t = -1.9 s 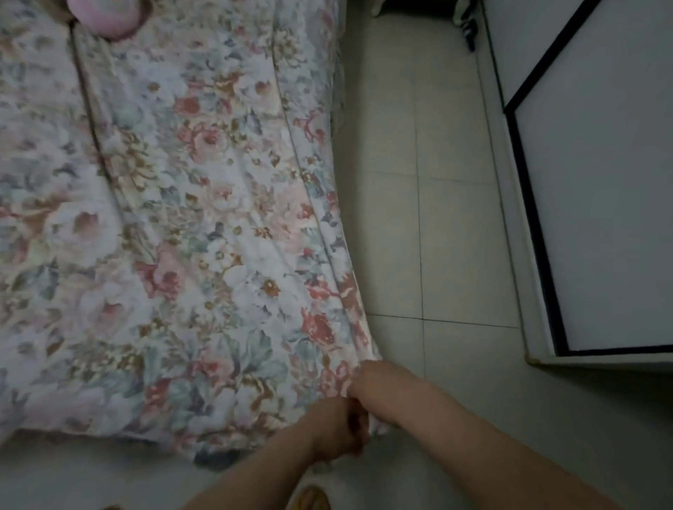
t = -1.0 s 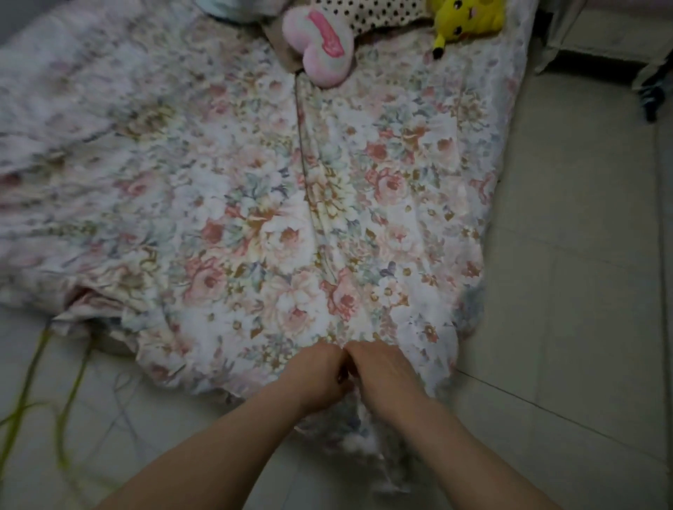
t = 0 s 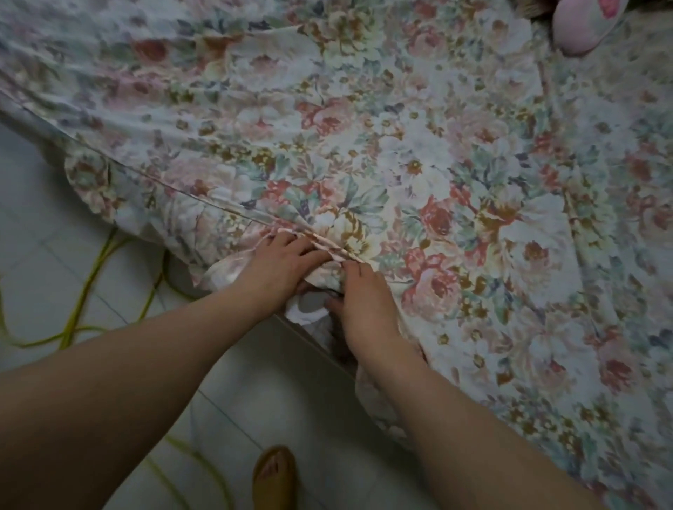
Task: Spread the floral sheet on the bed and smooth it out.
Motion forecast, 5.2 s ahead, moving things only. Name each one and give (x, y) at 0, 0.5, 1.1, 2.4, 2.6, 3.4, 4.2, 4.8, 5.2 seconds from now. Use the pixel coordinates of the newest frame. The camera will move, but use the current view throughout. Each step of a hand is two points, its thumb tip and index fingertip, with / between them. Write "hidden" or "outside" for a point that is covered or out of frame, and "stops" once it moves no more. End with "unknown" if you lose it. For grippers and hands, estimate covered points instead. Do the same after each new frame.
floral bed sheet: (400, 168) (372, 200) (419, 208) (511, 271) (563, 293) outside outside outside outside
left hand: (309, 283)/(317, 263) (242, 419)/(240, 408) (338, 394)/(354, 378) outside/(469, 488) outside outside outside outside outside
right hand: (335, 289)/(342, 265) (264, 426)/(264, 419) (370, 401)/(364, 375) outside outside outside outside outside outside

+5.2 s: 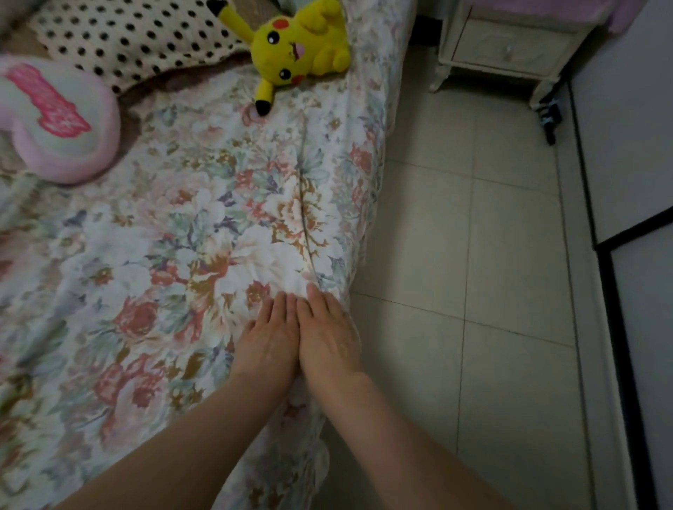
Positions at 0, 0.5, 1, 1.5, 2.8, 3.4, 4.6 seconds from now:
floral bed sheet: (168, 263) (185, 211) (256, 138) (261, 123) outside outside outside
left hand: (302, 340)/(295, 287) (295, 295)/(297, 292) (350, 182)/(352, 178) (367, 169)/(361, 161) (383, 52)/(380, 49) (409, 43)/(408, 44) outside
right hand: (302, 322)/(300, 290) (309, 285)/(307, 288) (352, 185)/(357, 196) (367, 177)/(377, 182) (385, 78)/(383, 96) (410, 51)/(406, 55) outside

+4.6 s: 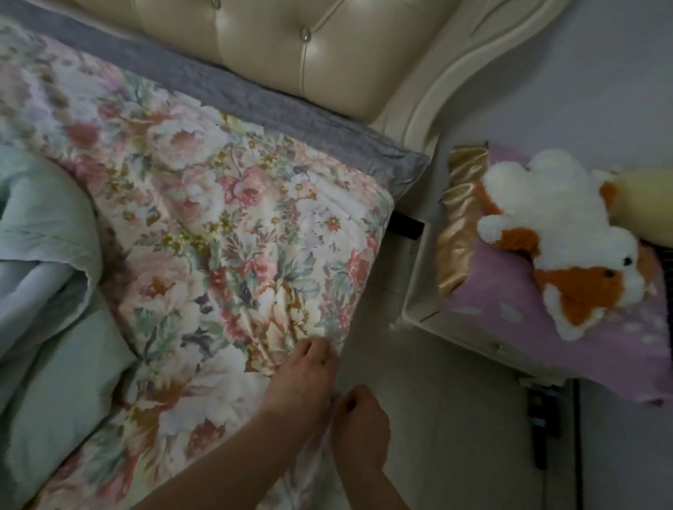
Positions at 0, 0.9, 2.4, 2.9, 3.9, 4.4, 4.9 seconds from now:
floral bed sheet: (221, 242) (281, 177) (241, 223) (190, 212) outside stops
light blue quilted sheet: (53, 305) (53, 305) (53, 305) (53, 305) outside (112, 242) (261, 196)
left hand: (319, 375)/(334, 348) (375, 183)/(379, 171) (199, 292)/(170, 264) (198, 398)/(202, 376) outside (188, 200)/(217, 176) (244, 72)/(253, 75)
right hand: (347, 394)/(346, 406) (394, 194)/(391, 191) (216, 301)/(212, 263) (193, 331)/(190, 304) (74, 358)/(56, 339) (285, 193)/(278, 189) (368, 126)/(366, 129)

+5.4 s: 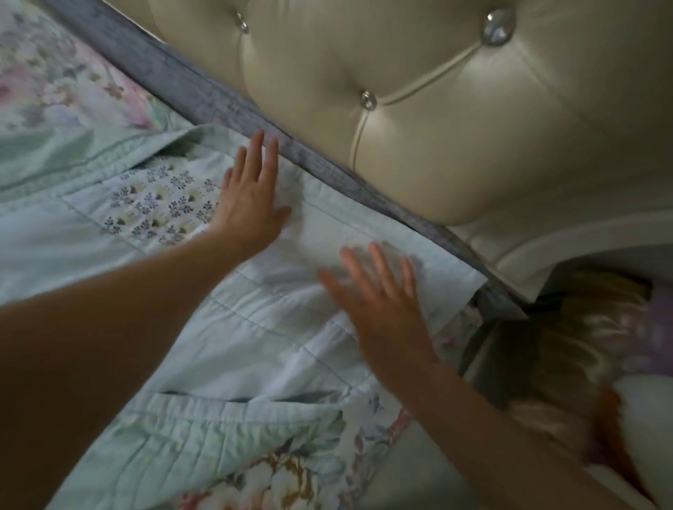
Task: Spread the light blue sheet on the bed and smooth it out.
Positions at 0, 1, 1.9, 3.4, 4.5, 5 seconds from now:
light blue quilted sheet: (263, 315) outside outside outside outside outside
left hand: (289, 208)/(273, 139) outside outside outside outside outside
right hand: (363, 309)/(336, 268) outside outside outside outside outside

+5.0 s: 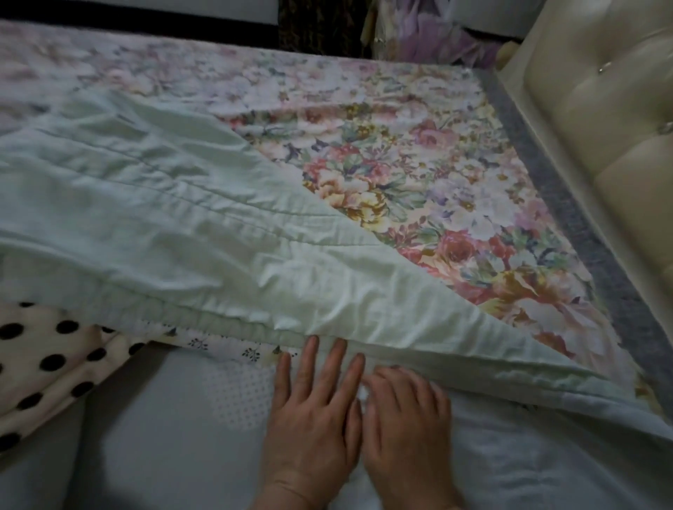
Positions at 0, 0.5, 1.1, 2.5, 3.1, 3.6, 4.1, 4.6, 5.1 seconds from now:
light blue quilted sheet: (273, 305) (297, 265) (352, 238) (327, 203) (349, 202) (343, 149) (366, 181) (369, 197) (377, 203)
left hand: (353, 404)/(354, 354) (349, 399)/(336, 336) (352, 321)/(328, 295) (360, 296)/(354, 255) (339, 236)/(334, 198) (338, 232)/(340, 189) (338, 231)/(342, 198) stops
right hand: (356, 389)/(355, 363) (373, 174)/(360, 175) (368, 285)/(367, 261) (342, 161)/(338, 164) (373, 194)/(367, 183) (362, 48)/(391, 12) (409, 201)/(407, 195) (473, 156)/(464, 156) (410, 202)/(429, 183)

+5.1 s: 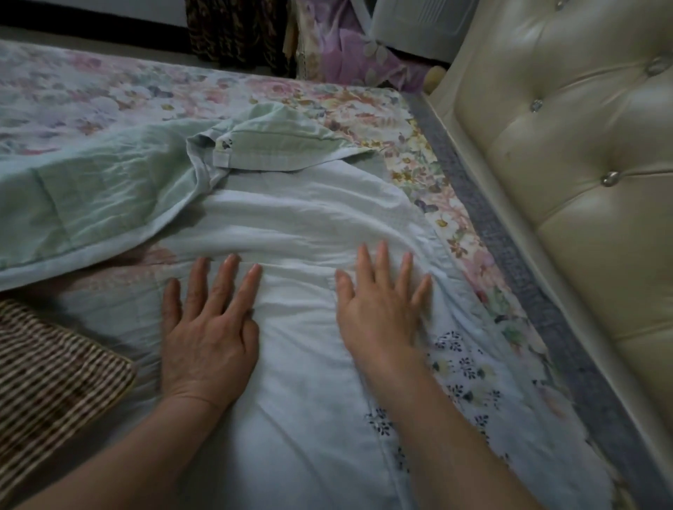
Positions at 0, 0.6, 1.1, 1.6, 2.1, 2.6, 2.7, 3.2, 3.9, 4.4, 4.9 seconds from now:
light blue quilted sheet: (300, 273) (291, 297) (290, 413) outside outside outside outside hidden hidden hidden hidden
left hand: (248, 319)/(253, 269) (268, 364)/(257, 304) outside/(287, 489) outside outside unknown
right hand: (342, 273)/(365, 241) (309, 358)/(323, 312) outside/(348, 457) outside outside outside outside unknown

